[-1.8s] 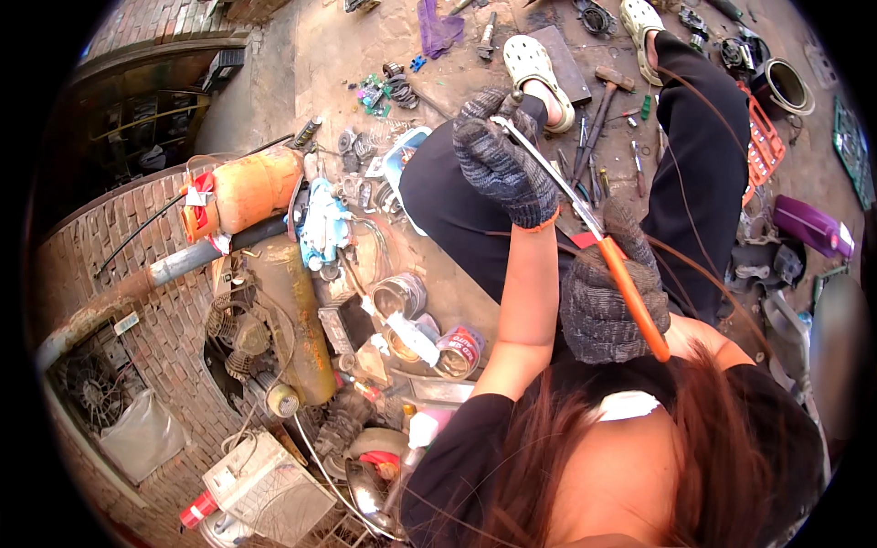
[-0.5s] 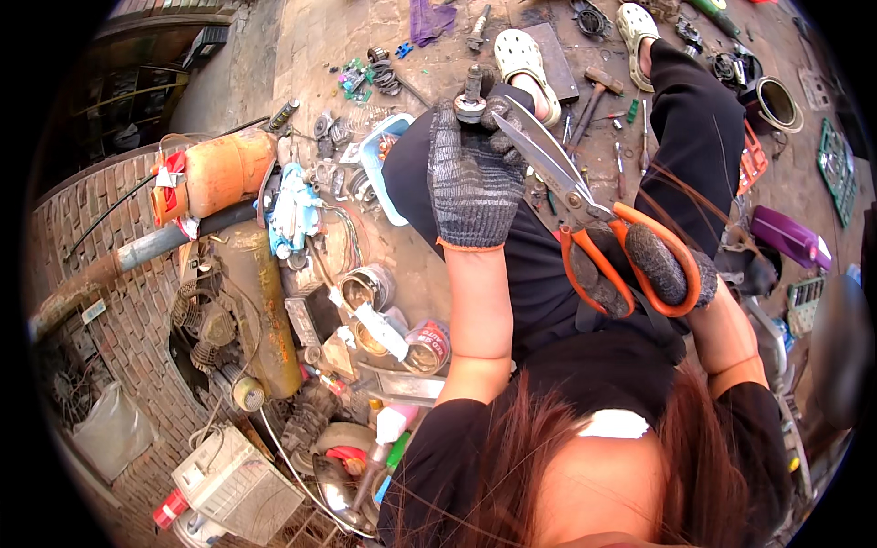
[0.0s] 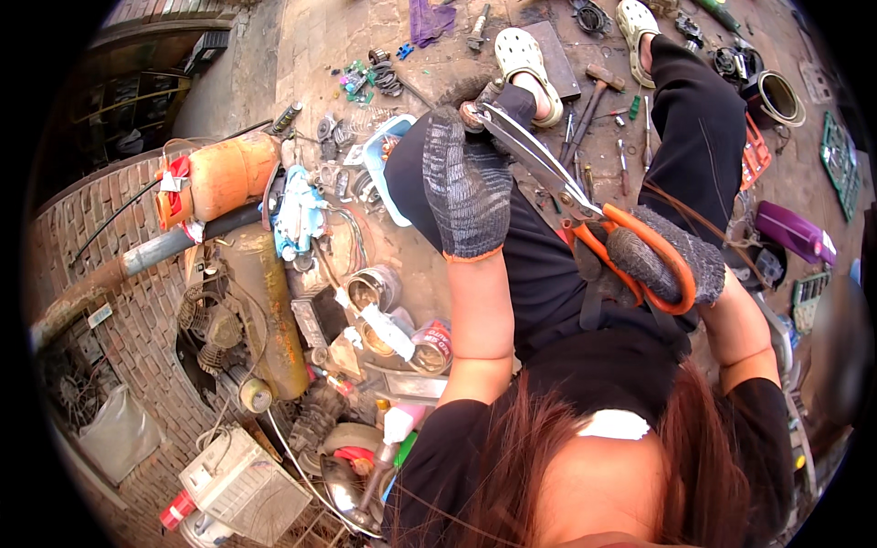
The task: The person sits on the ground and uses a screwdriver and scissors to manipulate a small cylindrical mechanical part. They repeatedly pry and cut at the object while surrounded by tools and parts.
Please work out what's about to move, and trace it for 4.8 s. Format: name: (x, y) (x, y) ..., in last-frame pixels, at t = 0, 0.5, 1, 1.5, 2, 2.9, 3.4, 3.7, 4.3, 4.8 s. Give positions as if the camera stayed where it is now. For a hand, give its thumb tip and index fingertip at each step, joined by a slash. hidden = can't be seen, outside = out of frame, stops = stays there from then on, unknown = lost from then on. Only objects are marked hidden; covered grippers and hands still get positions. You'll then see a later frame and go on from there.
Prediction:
orange-handled scissors: (586, 212) (594, 206) (593, 204) (580, 216) (598, 214) (592, 205) (653, 80) (645, 128) (634, 210) (632, 225)
small cylindrical metal part: (476, 111) (481, 117) (487, 116) (478, 121) (498, 132) (476, 108) (502, 129) (480, 123) (481, 141) (488, 153)
left hand: (447, 125)/(452, 103) (461, 119)/(471, 103) (466, 120)/(476, 99) (463, 131)/(463, 99) (498, 138)/(498, 108) (468, 123)/(466, 90) (518, 153)/(484, 106) (453, 143)/(459, 101) (445, 156)/(471, 112) (447, 157)/(472, 125)
right hand: (617, 265)/(583, 234) (634, 244)/(592, 224) (624, 237)/(593, 226) (593, 267)/(582, 247) (609, 265)/(599, 240) (591, 263)/(585, 226) (568, 174)/(546, 139) (570, 200)/(562, 151) (632, 273)/(622, 218) (636, 269)/(624, 224)

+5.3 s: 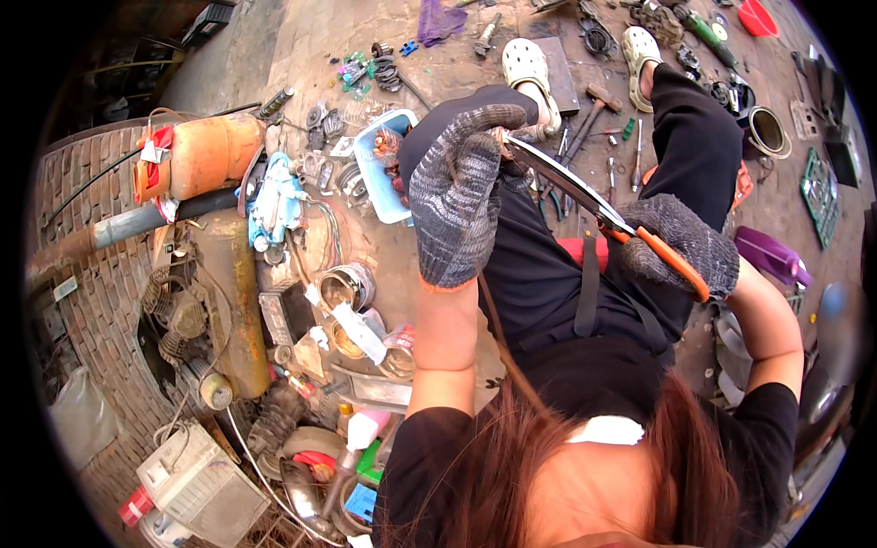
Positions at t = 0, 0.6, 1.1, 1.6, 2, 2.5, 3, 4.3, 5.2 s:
orange-handled scissors: (623, 226) (636, 229) (635, 219) (623, 201) (619, 201) (626, 205) (623, 192) (644, 173) (636, 170)
small cylindrical metal part: (510, 138) (515, 144) (515, 129) (482, 124) (491, 111) (493, 103) (498, 105) (487, 148) (478, 146)
left hand: (488, 137)/(497, 114) (510, 146)/(506, 119) (508, 145)/(491, 112) (494, 144)/(468, 108) (496, 134)/(459, 100) (496, 126)/(464, 96) (499, 136)/(475, 106) (497, 176)/(465, 121) (490, 175)/(461, 121)
right hand: (620, 259)/(615, 241) (638, 270)/(628, 237) (639, 256)/(633, 223) (648, 246)/(638, 230) (622, 245)/(613, 229) (656, 260)/(643, 244) (667, 246)/(630, 240) (672, 221)/(675, 141) (662, 209)/(680, 134)

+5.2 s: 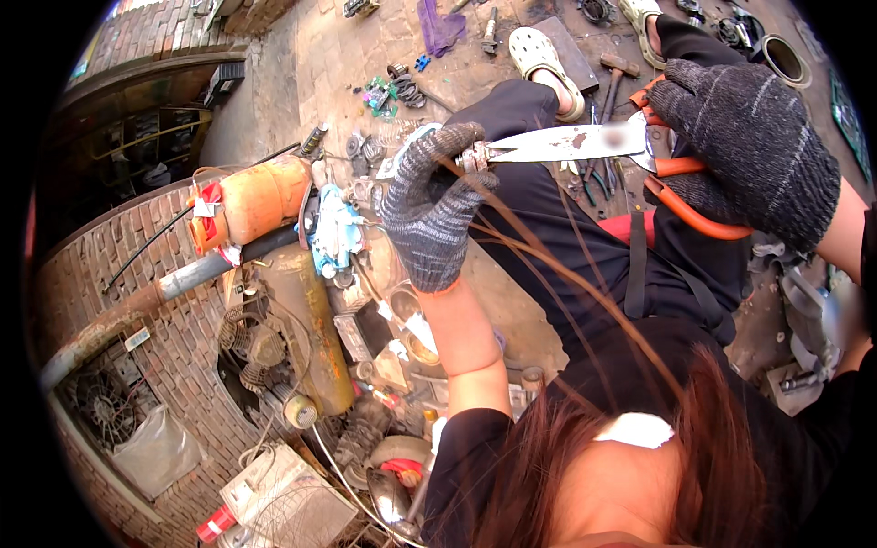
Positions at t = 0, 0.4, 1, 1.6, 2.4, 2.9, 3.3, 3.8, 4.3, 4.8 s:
orange-handled scissors: (634, 141) (635, 149) (646, 200) (671, 193) (669, 202) (666, 136) (650, 131) (640, 138) stops
small cylindrical metal part: (477, 158) (481, 161) (501, 170) (512, 159) (526, 172) (508, 139) (452, 76) (482, 90) (494, 88) (488, 113)
green-handled screwdriver: (653, 89) (653, 89) (653, 89) (653, 89) (653, 89) (653, 89) (653, 89) (649, 79) (558, 28) (520, 90)
left hand: (494, 181)/(456, 138) (497, 180)/(464, 141) (496, 193)/(477, 149) (500, 172)/(482, 122) (521, 186)/(514, 141) (493, 150)/(479, 108) (445, 89)/(428, 68) (472, 91)/(461, 85) (487, 94)/(481, 80) (493, 126)/(466, 105)
right hand: (674, 175)/(671, 91) (671, 189)/(671, 122) (658, 242)/(645, 215) (682, 224)/(658, 193) (665, 245)/(644, 222) (652, 162)/(635, 168) (646, 160)/(657, 153) (651, 97)/(664, 99) (598, 62)/(601, 64) (634, 155)/(627, 126)

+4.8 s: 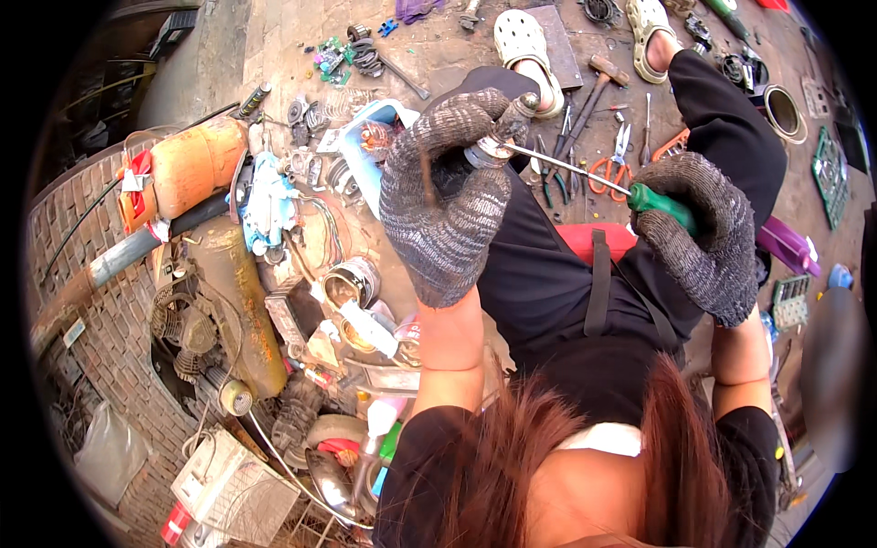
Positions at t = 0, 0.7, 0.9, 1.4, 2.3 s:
small cylindrical metal part: (499, 137) (581, 250) (575, 261) (522, 226) (519, 242)
green-handled screwdriver: (623, 192) (726, 375) (729, 381) (730, 460) (692, 453)
left hand: (499, 154)/(472, 120) (525, 311)/(523, 172) (548, 305)/(578, 167) (472, 235)/(492, 178) (492, 280)/(474, 200)
right hand: (650, 220)/(651, 184) (668, 299)/(671, 257) (676, 297)/(682, 258) (605, 311)/(612, 274) (596, 305)/(586, 297)

